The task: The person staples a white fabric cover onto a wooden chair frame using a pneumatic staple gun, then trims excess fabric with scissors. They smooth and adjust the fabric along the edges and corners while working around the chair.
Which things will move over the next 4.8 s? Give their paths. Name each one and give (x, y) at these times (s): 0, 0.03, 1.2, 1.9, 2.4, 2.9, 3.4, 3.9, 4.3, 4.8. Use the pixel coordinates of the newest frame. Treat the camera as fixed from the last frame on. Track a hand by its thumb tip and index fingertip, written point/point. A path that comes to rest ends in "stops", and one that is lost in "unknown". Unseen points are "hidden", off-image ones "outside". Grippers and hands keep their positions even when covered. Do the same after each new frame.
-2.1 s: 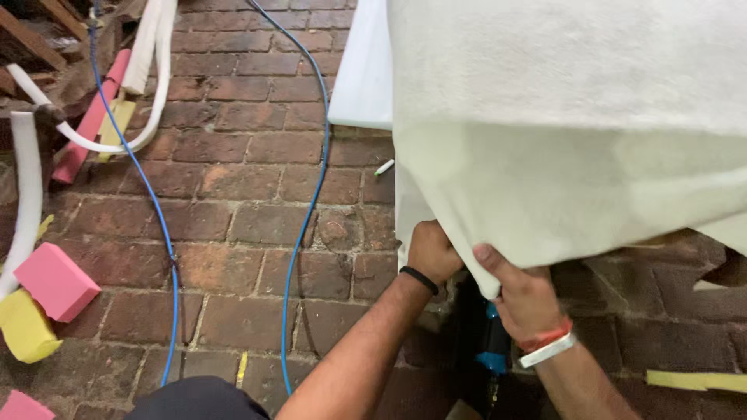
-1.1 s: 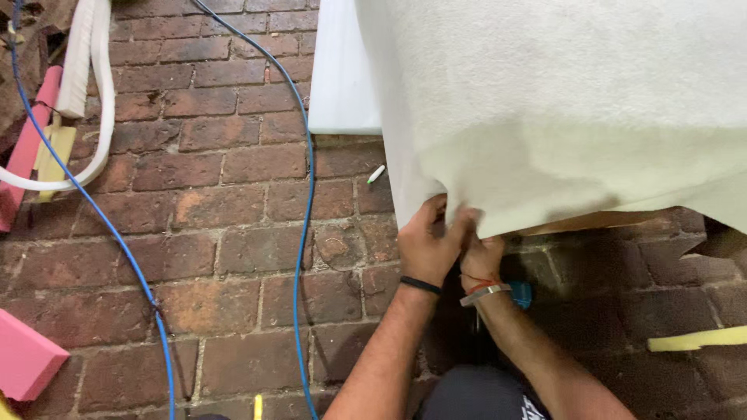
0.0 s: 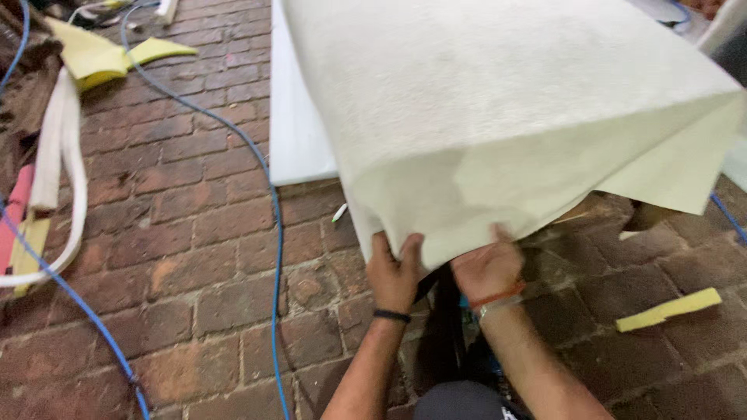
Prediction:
white fabric cover: (502, 117) (506, 116) (493, 128) (501, 148) (489, 110) (493, 83) (478, 107) (491, 138) (492, 145) (499, 140)
blue pneumatic staple gun: (473, 321) (473, 321) (473, 321) (467, 311) (467, 320) (467, 320) (467, 320) (476, 319) (469, 321) (525, 302)
left hand: (417, 236)/(397, 239) (415, 236)/(395, 240) (469, 243)/(511, 218) (466, 227)/(510, 208) (480, 220)/(518, 203) (597, 159)/(623, 108) (496, 238)/(546, 213) (495, 219)/(537, 206) stops
right hand: (496, 225)/(479, 209) (514, 222)/(494, 206) (496, 218)/(486, 216) (443, 344)/(459, 338) (546, 198)/(529, 204) (538, 213)/(532, 218) (517, 200)/(506, 202) (444, 346)/(471, 335) (466, 337)/(498, 328) (504, 308)/(506, 305)

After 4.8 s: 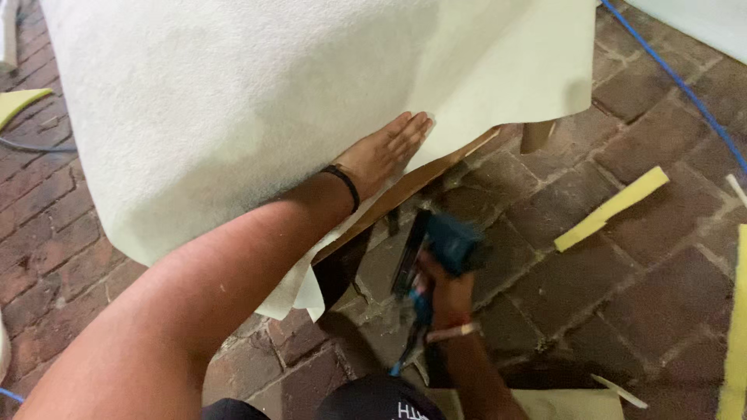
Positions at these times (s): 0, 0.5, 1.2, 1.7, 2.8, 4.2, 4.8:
white fabric cover: (298, 93) (304, 95) (322, 109) (286, 115) (267, 91) (265, 75) (277, 89)
blue pneumatic staple gun: (437, 257) (429, 205) (398, 255) (290, 302) stops
left hand: (373, 174)/(417, 139) (378, 175)/(422, 140) (385, 237)/(384, 218) (270, 269)/(280, 271) (270, 223)/(278, 232) (262, 217)/(205, 200) (265, 233)/(203, 215)
right hand: (428, 264)/(431, 260) (412, 214)/(414, 206) (356, 255)/(367, 230) (297, 231)/(310, 206) (294, 217)/(294, 207) (286, 224)/(302, 204) (292, 214)/(297, 212)

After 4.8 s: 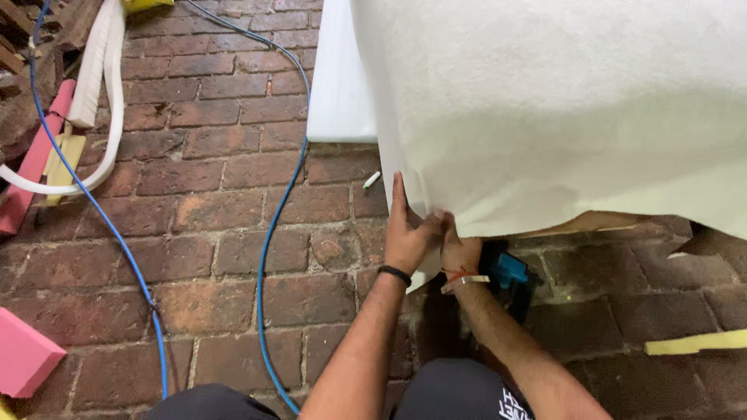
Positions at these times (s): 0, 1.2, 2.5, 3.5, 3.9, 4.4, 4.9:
white fabric cover: (543, 117) (549, 129) (538, 116) (536, 148) (549, 145) (563, 145) (551, 163)
blue pneumatic staple gun: (509, 278) (509, 278) (509, 278) (508, 292) (509, 285) (459, 277) (490, 274)
left hand: (437, 215)/(395, 172) (425, 224)/(394, 191) (471, 229)/(471, 209) (492, 215)/(484, 205) (496, 202)/(497, 206) (492, 177)/(497, 178) (426, 252)/(423, 252)
right hand: (448, 211)/(446, 211) (445, 232)/(457, 218) (445, 212)/(438, 197) (453, 319)/(495, 295) (474, 306)/(505, 284) (472, 305)/(472, 261) (498, 300)/(500, 253)

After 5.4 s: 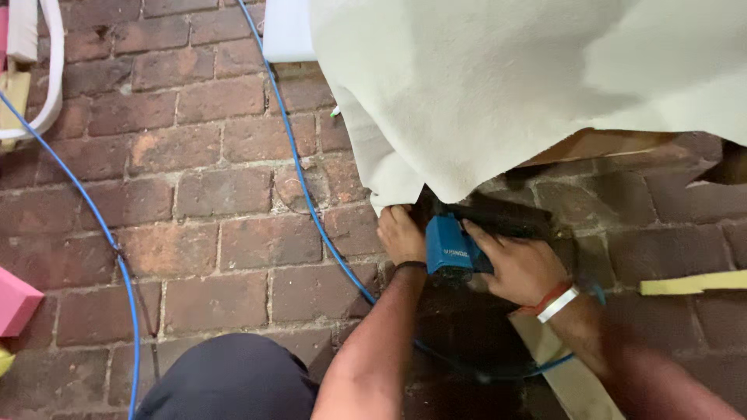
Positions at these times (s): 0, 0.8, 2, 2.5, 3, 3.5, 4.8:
white fabric cover: (514, 70) (507, 70) outside outside outside (541, 6) (545, 7)
blue pneumatic staple gun: (458, 243) (437, 240) (440, 220) hidden hidden hidden hidden
left hand: (422, 217)/(404, 207) (415, 194)/(419, 187) (428, 116)/(420, 122) (379, 114)/(377, 115) (417, 145)/(471, 86) (393, 127)/(374, 133) (412, 152)/(406, 156)
right hand: (484, 277)/(465, 218) (462, 267)/(444, 213) (428, 227)/(451, 188) (430, 151)/(437, 141) (413, 149)/(427, 136) (418, 144)/(430, 136) (422, 136)/(425, 143)

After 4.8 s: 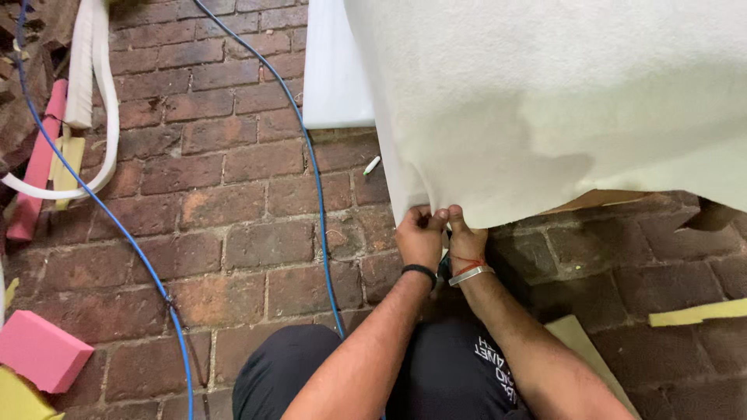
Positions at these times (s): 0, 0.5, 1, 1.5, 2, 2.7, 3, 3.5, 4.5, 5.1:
white fabric cover: (543, 99) (543, 97) (552, 93) (547, 120) (547, 122) (545, 119) (597, 102) (626, 67) (572, 75) (548, 130)
blue pneumatic staple gun: hidden hidden (473, 271) (470, 269) (460, 244) (443, 248) (477, 261) (486, 251) (486, 251) (492, 262)
left hand: (442, 210)/(436, 213) (439, 214)/(429, 220) (437, 211)/(428, 223) (437, 204)/(423, 212) (432, 205)/(418, 213) (417, 212)/(415, 203) (388, 148)/(370, 125) (588, 91)/(613, 41) (558, 177)/(629, 149) (496, 210)/(550, 194)
right hand: (452, 198)/(451, 202) (440, 226)/(439, 241) (427, 177)/(420, 180) (472, 273)/(480, 254) (450, 268)/(461, 249) (448, 268)/(455, 231) (463, 284)/(486, 254) (577, 177)/(601, 183) (546, 200)/(529, 197) (470, 276)/(487, 274)

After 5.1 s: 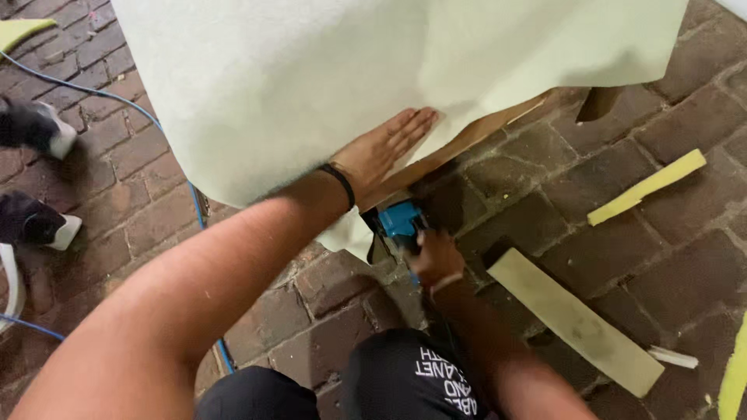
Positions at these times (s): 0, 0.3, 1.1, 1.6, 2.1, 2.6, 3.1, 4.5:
white fabric cover: (373, 76) (371, 71) (378, 69) (375, 79) (383, 71) outside outside outside
blue pneumatic staple gun: (402, 226) (402, 225) (438, 188) (395, 213) (356, 227) (464, 216) (491, 224) (491, 224)
left hand: (380, 174)/(425, 136) (376, 167)/(405, 129) (374, 164)/(420, 129) (392, 165)/(430, 125) (379, 137)/(444, 113) (456, 17)/outside outside (580, 57)/outside
right hand: (404, 241)/(422, 231) (407, 246)/(426, 221) (420, 202)/(424, 199) (385, 227)/(393, 226) (363, 244)/(366, 226) (460, 209)/(473, 187) (694, 23)/(649, 12) outside

